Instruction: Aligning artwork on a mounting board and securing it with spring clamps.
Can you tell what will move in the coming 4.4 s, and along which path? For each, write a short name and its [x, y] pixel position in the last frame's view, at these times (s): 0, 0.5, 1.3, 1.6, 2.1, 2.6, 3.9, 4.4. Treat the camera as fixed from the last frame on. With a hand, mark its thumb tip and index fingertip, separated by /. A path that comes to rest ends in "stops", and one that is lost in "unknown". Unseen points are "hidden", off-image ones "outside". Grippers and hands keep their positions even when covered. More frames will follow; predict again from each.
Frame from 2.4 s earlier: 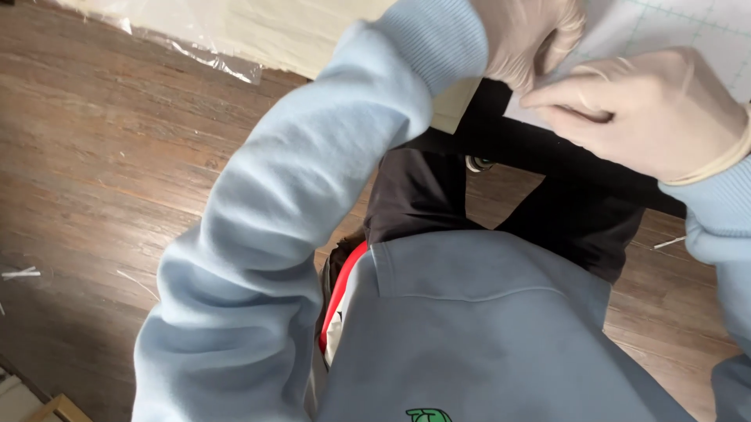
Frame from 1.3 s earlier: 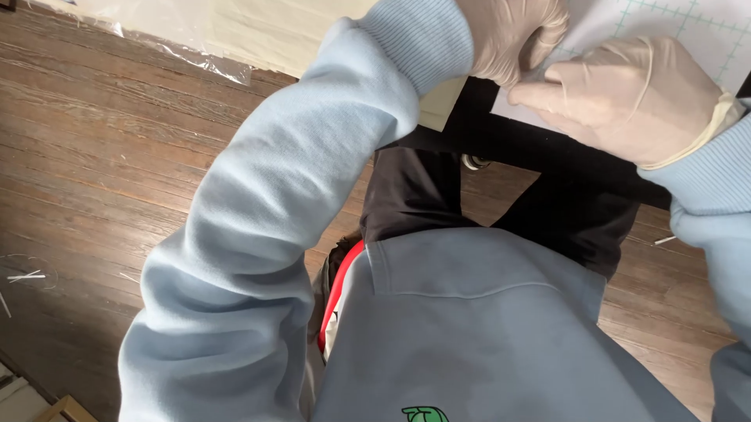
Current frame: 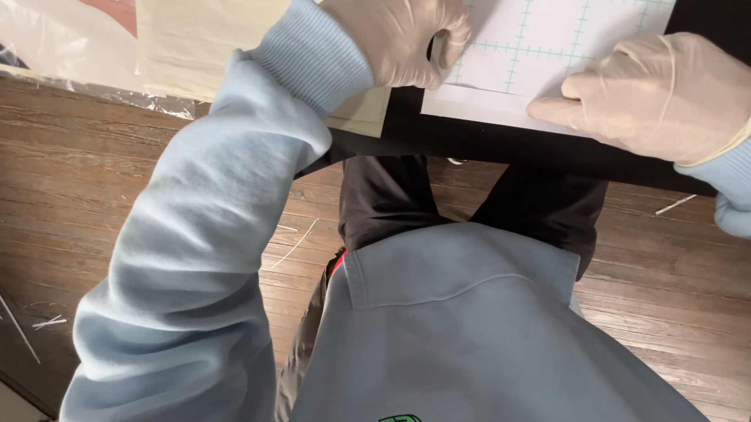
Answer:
white sheet with green grid: [546, 53] [551, 58] outside outside outside outside outside outside
left hand: [428, 77]/[439, 68] [431, 83]/[441, 66] [456, 67]/[456, 52] [545, 223]/[539, 173] [573, 203]/[531, 148] outside outside outside
right hand: [572, 98]/[550, 98] [634, 117]/[603, 108] outside outside outside outside [625, 166]/[722, 92] outside

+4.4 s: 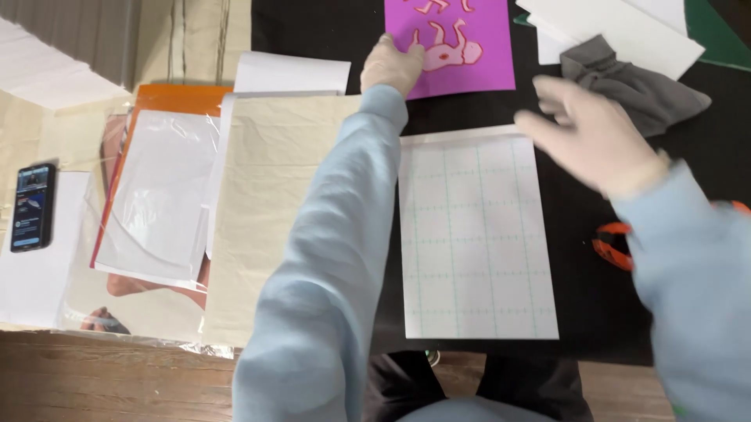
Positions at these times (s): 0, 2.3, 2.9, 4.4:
white sheet with green grid: [475, 232] [475, 216] [470, 222] [473, 230]
purple artwork print with pink figures: [451, 38] [463, 104] hidden hidden
white rectangular board strip: [616, 29] [639, 370] [460, 327] [561, 314]
left hand: [418, 49]/[386, 37] [434, 317]/[380, 268] [440, 329]/[390, 283] [420, 339]/[408, 288]
right hand: [523, 127]/[542, 84] [655, 416]/[629, 338] [487, 346]/[480, 306] [545, 346]/[540, 286]

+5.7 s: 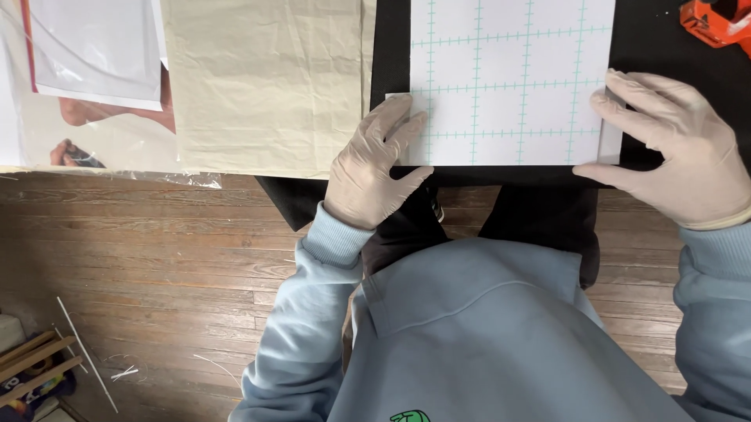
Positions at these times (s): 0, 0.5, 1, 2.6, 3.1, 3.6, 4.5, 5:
white sheet with green grid: [508, 73] [490, 73] [493, 67] [510, 132] [510, 132] [510, 132] hidden hidden
purple artwork print with pink figures: hidden hidden hidden outside outside [511, 33] [512, 42] [526, 46]
left hand: [429, 176]/[423, 116] [428, 175]/[424, 118] [425, 171]/[419, 114] outside outside [448, 49]/outside [456, 109]/[415, 37] [454, 180]/[448, 95]
right hand: [583, 167]/[595, 100] [585, 170]/[596, 97] [587, 170]/[593, 99] outside outside outside [630, 81]/[645, 32] [578, 182]/[585, 135]

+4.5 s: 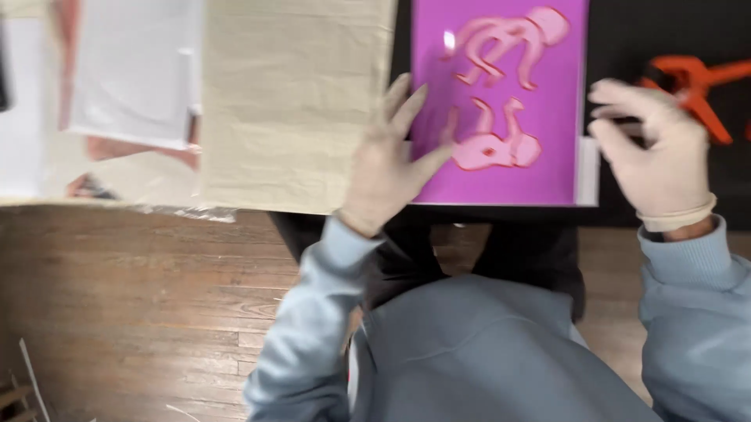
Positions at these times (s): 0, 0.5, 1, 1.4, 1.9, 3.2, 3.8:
purple artwork print with pink figures: [498, 91] [494, 97] [493, 124] [492, 133] [494, 136] stops
left hand: [451, 145]/[415, 86] [449, 208]/[443, 133] [448, 207]/[439, 136] [443, 208]/[435, 134] stops
right hand: [593, 125]/[601, 87] [557, 210]/[561, 168] [559, 205]/[562, 166] [561, 202]/[562, 173] [564, 201]/[565, 171] [554, 198]/[557, 168] [560, 201]/[565, 174]

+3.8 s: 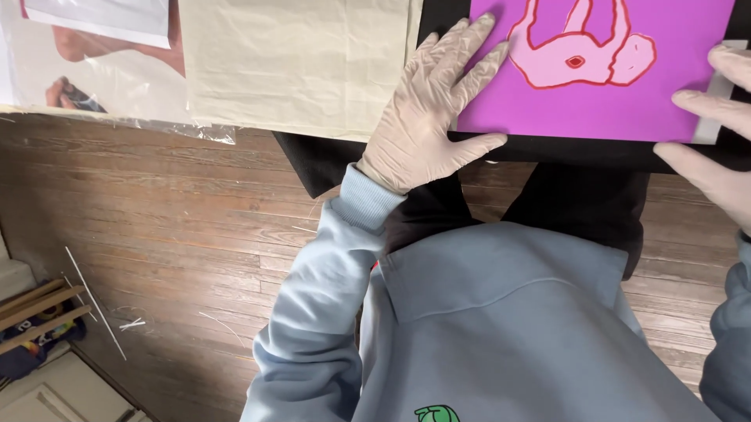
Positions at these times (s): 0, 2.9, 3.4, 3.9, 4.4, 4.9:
purple artwork print with pink figures: [593, 53] [549, 117] [547, 117] [549, 119] [561, 103] [600, 4]
left hand: [505, 144]/[509, 42] [502, 141]/[493, 79] [494, 154]/[490, 83] [483, 140]/[494, 111] [477, 133]/[499, 110] [477, 139]/[497, 105]
right hand: [661, 146]/[682, 109] [613, 148]/[609, 132] [608, 141]/[595, 130] [608, 144]/[593, 132] [604, 144]/[601, 128] [601, 146]/[592, 128]

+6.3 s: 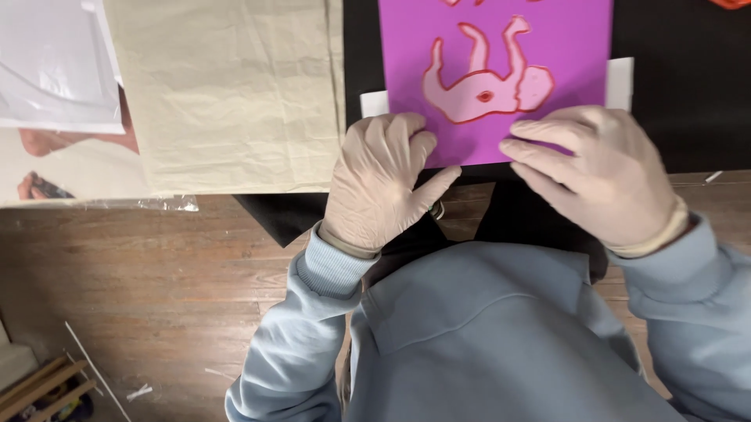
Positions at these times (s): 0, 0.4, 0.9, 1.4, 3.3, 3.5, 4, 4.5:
purple artwork print with pink figures: [495, 64] [503, 30] [518, 15] [511, 30] hidden [413, 142] [529, 141] [508, 110]
left hand: [455, 172]/[429, 132] [497, 179]/[508, 115] [499, 171]/[513, 116] [498, 167]/[513, 115] [450, 149]/[455, 152] [480, 138]/[484, 142] [487, 132]/[487, 103] [446, 185]/[457, 130]
right hand: [516, 167]/[508, 148] [522, 169]/[514, 146] [684, 158]/[704, 95] [630, 181]/[639, 128] [644, 119]/[644, 112] [592, 153]/[595, 146] [570, 174]/[564, 160] [549, 162]/[539, 143]

